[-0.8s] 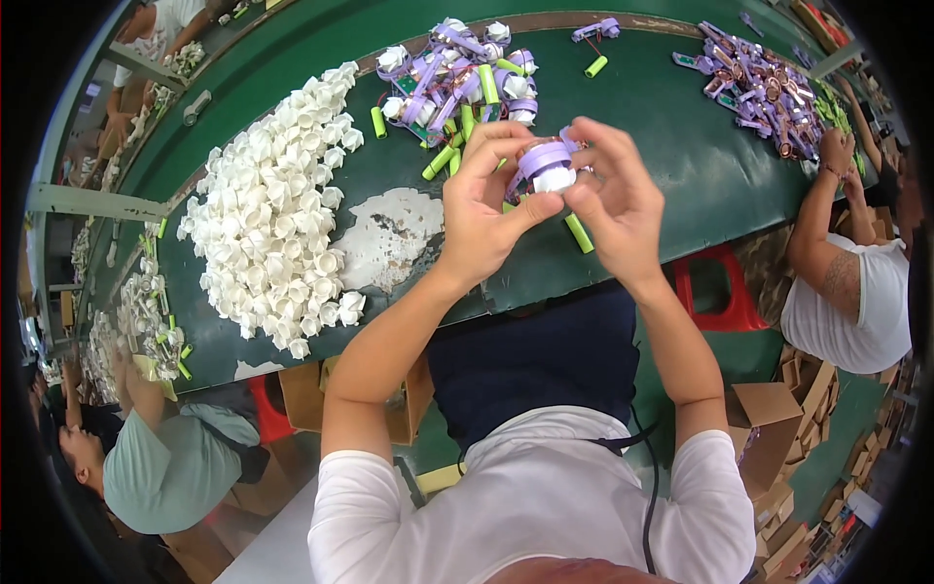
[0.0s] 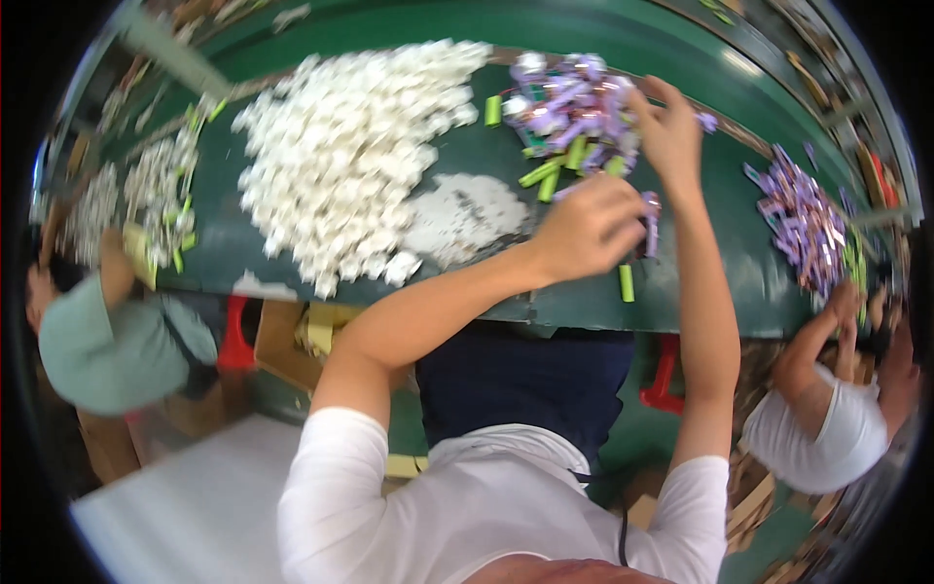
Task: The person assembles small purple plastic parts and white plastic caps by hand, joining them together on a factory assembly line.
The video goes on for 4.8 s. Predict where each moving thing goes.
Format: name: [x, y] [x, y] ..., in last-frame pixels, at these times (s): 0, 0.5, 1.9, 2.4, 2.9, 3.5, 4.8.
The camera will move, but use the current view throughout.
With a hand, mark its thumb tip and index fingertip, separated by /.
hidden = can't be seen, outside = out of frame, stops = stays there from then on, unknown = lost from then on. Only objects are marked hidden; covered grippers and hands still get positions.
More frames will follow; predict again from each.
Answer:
purple plastic part with wired green battery: [649, 213] [653, 207] [645, 228] [627, 181] [650, 207] [649, 223] [655, 215]
white plastic cap: hidden hidden [662, 271] [666, 240] [665, 220] [658, 232] [666, 224]
left hand: [633, 235]/[640, 214] [644, 294]/[662, 277] [651, 242]/[651, 202] [647, 211]/[648, 189] [643, 240]/[654, 195] [661, 254]/[659, 215] [655, 244]/[653, 218]
right hand: [628, 92]/[652, 80] [433, 265]/[433, 240] [663, 276]/[654, 262] [683, 245]/[659, 224] [656, 227]/[673, 212] [657, 247]/[666, 229] [674, 232]/[664, 204]

